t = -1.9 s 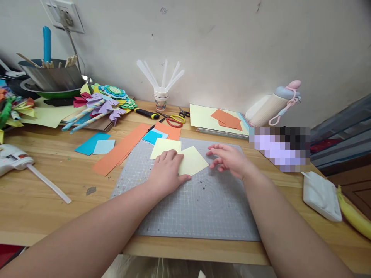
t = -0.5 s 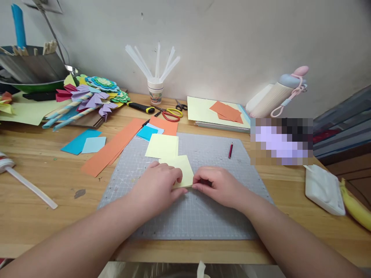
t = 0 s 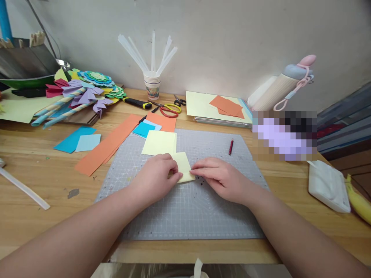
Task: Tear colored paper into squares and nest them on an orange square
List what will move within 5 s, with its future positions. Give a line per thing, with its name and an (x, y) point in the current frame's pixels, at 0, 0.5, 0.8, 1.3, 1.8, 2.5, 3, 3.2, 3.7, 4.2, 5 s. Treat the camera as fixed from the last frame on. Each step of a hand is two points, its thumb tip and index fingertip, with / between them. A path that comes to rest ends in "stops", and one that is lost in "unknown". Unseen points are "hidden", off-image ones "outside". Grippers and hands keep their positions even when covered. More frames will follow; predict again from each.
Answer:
left hand: (180, 173)/(175, 179) (187, 184)/(192, 186) (184, 185)/(195, 186) (177, 186)/(193, 186) (178, 186)/(192, 187) (179, 184)/(192, 187) (186, 194)/(187, 191) (181, 198)/(185, 195) (181, 190)/(179, 194) (159, 195)/(157, 196) (155, 194)/(154, 197)
right hand: (205, 175)/(189, 177) (205, 177)/(188, 181) (205, 175)/(188, 178) (208, 174)/(188, 175) (209, 174)/(188, 175) (209, 178)/(188, 181) (208, 180)/(189, 183) (209, 180)/(190, 184) (209, 178)/(189, 182) (209, 177)/(189, 182) (267, 130)/(255, 128)

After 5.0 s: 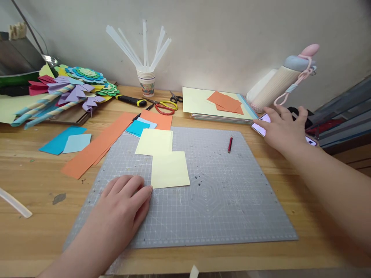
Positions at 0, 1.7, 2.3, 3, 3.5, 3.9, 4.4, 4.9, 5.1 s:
pale yellow paper square: (170, 169) (170, 169) (170, 169) (170, 169) (176, 200) (182, 201) (175, 186) (177, 197) (176, 199)
left hand: (148, 198)/(148, 200) (148, 198)/(148, 201) (148, 198)/(148, 201) (160, 188)/(164, 186) (181, 178)/(173, 183) (179, 181)/(175, 189) (171, 171)/(165, 180) (174, 180)/(174, 183) (171, 182)/(171, 189)
right hand: (267, 126)/(255, 124) (268, 151)/(267, 153) (221, 185)/(211, 183) (185, 186)/(182, 190) (184, 173)/(185, 176) (186, 179)/(186, 184) (210, 162)/(211, 166) (181, 185)/(189, 192) (182, 185)/(186, 194)

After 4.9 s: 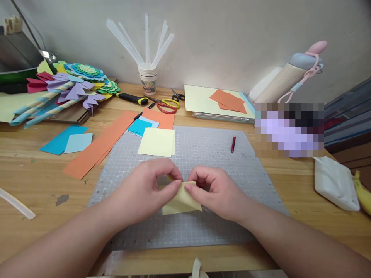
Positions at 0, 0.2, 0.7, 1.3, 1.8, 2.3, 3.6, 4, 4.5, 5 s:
pale yellow paper square: (182, 198) (182, 201) (204, 183) (192, 173) (184, 179) (185, 195) (176, 185) (183, 199) (188, 202) (212, 184)
left hand: (178, 181)/(178, 184) (176, 184)/(176, 190) (158, 164)/(155, 170) (182, 170)/(174, 176) (180, 170)/(183, 163) (178, 165)/(180, 164) (181, 170)/(170, 178) (180, 172)/(171, 183) (180, 180)/(174, 192) (161, 161)/(155, 168)
right hand: (186, 186)/(194, 193) (187, 186)/(192, 195) (215, 157)/(219, 165) (205, 158)/(206, 155) (197, 161)/(195, 168) (196, 166)/(190, 163) (208, 163)/(207, 171) (190, 176)/(195, 183) (191, 178)/(198, 186) (212, 156)/(220, 163)

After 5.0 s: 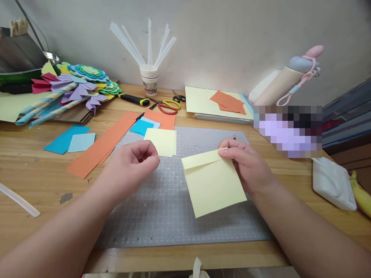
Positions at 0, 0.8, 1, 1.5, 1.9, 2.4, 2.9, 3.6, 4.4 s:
pale yellow paper square: (213, 183) (194, 193) (195, 192) (195, 192) (194, 192) (200, 178) (204, 180) (230, 153) (159, 143)
narrow pale yellow paper strip: hidden hidden hidden hidden hidden hidden (182, 169) (181, 171) (89, 150)
left hand: (164, 160)/(158, 167) (169, 177)/(176, 161) (172, 181)/(182, 175) (166, 178)/(183, 165) (166, 178)/(183, 164) (175, 180)/(183, 175) (163, 186)/(181, 171) (186, 164)/(184, 154) (93, 130)/(90, 123)
right hand: (214, 155)/(221, 162) (195, 178)/(189, 166) (196, 173)/(188, 168) (214, 176)/(211, 172) (214, 178)/(214, 174) (218, 165)/(222, 162) (218, 183)/(220, 176) (248, 164)/(244, 161) (169, 149)/(166, 145)

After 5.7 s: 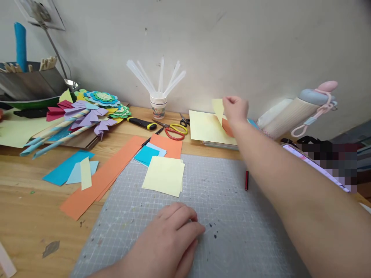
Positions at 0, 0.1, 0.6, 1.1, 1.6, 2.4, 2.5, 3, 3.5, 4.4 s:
long pale yellow paper sheet: (219, 110) (227, 100) (240, 243) outside (146, 277) (134, 272) (133, 272) (136, 272) (140, 270) (136, 270)
short red pencil: (246, 180) (246, 180) (249, 177) (251, 173) (223, 241) outside outside outside outside outside
orange paper scraps: (227, 127) (231, 125) (215, 126) stops
left hand: (191, 237)/(207, 236) (192, 238)/(208, 236) outside/(211, 276) outside outside outside outside outside outside outside
right hand: (224, 99)/(218, 103) (241, 75)/(233, 81) outside (243, 173)/(244, 166) (213, 224)/(210, 224) outside outside outside outside outside

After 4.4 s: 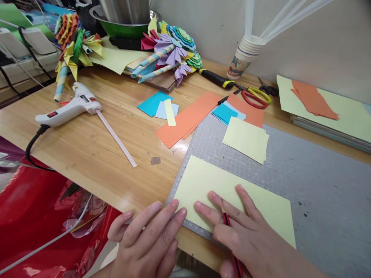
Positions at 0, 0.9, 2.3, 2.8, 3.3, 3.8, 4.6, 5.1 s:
long pale yellow paper sheet: (233, 198) (230, 206) stops
short red pencil: (231, 241) (275, 218) (210, 153) (214, 147) (266, 203) (274, 260) (268, 262) (296, 265)
left hand: (170, 232)/(183, 213) (182, 206)/(197, 179) (184, 204)/(195, 178) (183, 202)/(196, 178) (205, 207)/(198, 179) stops
right hand: (218, 242)/(203, 231) (255, 210)/(230, 197) (197, 158)/(202, 160) (200, 150)/(207, 154) (253, 194)/(248, 201) (244, 246)/(255, 258) (239, 249)/(250, 260) (263, 249)/(274, 265)

